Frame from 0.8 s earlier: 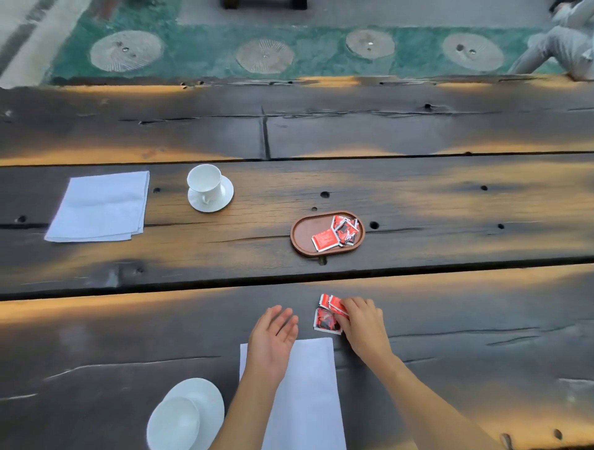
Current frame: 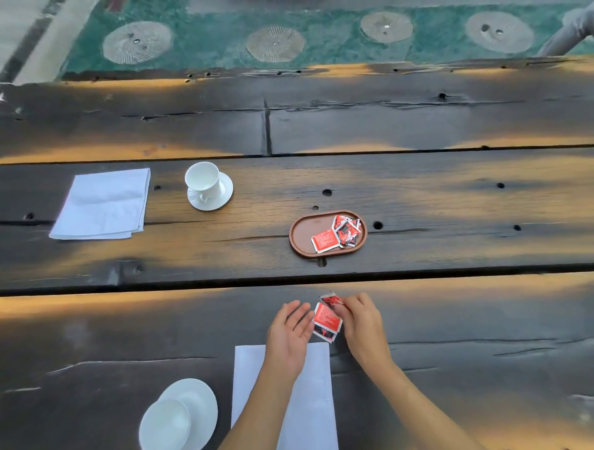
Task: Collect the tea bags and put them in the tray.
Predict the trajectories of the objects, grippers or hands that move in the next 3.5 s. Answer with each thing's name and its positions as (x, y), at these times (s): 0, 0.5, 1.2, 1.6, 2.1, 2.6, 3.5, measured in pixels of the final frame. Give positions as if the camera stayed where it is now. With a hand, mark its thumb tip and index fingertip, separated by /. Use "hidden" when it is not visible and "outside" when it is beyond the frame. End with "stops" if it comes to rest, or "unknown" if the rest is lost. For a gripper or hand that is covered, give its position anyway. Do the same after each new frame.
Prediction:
red tea bag packet: (326, 322) (284, 333) (278, 333) (273, 341) (272, 340) (278, 333) (307, 232)
red tea bag packet: (331, 300) (316, 314) (283, 327) (273, 335) (273, 332) (278, 328) (308, 229)
red tea bag packet: hidden hidden (324, 323) (315, 324) (314, 321) (286, 316) (314, 221)
left hand: (289, 305)/(303, 303) (270, 306)/(291, 305) (269, 307)/(286, 305) (259, 310)/(277, 309) (259, 310)/(276, 308) (266, 306)/(284, 301) (297, 207)/(312, 208)
right hand: (338, 305)/(338, 308) (319, 320)/(311, 320) (282, 338)/(287, 343) (325, 326)/(326, 314) (325, 316)/(325, 318) (296, 313)/(299, 314) (357, 298)/(350, 304)

